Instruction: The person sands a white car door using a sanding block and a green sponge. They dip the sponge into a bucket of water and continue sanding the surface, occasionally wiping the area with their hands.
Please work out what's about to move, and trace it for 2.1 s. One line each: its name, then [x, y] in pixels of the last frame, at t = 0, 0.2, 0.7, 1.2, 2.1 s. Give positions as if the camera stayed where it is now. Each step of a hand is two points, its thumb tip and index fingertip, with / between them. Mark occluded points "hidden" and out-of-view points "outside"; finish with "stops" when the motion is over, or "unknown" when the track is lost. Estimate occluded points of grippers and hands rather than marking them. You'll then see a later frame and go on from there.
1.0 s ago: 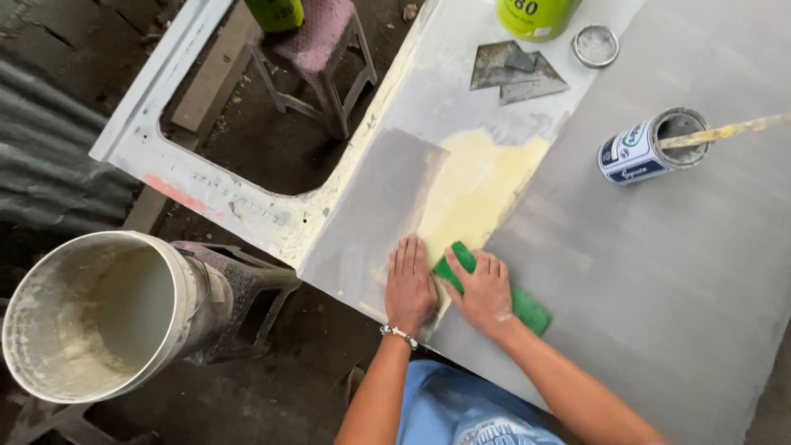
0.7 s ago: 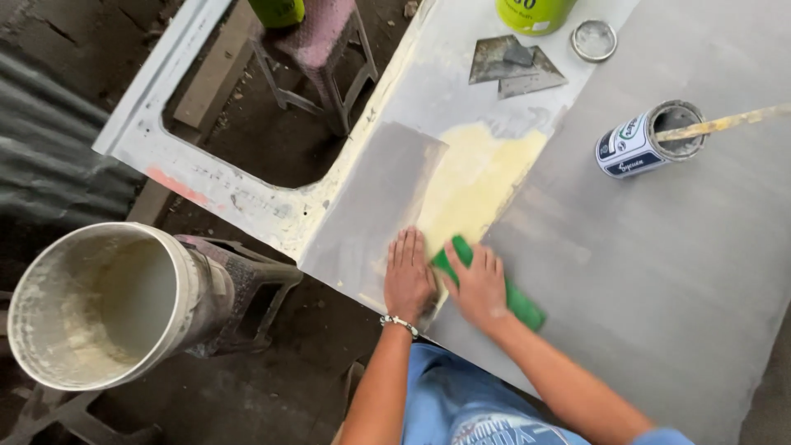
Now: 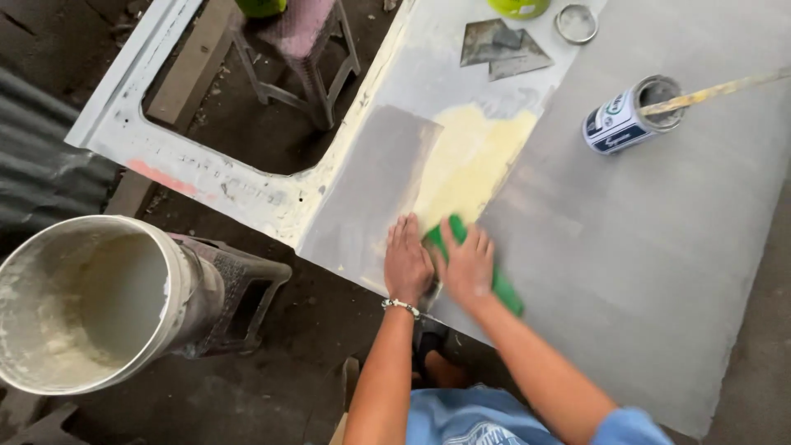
green sanding block: [475, 265] [490, 226] [478, 253] [474, 277] [503, 220]
left hand: [422, 242]/[413, 213] [422, 255]/[415, 224] [425, 258]/[414, 224] [426, 262]/[413, 227] [427, 255]/[412, 219]
right hand: [435, 252]/[444, 219] [445, 216]/[455, 185] [439, 232]/[451, 202] [434, 262]/[440, 234] [460, 200]/[471, 172]

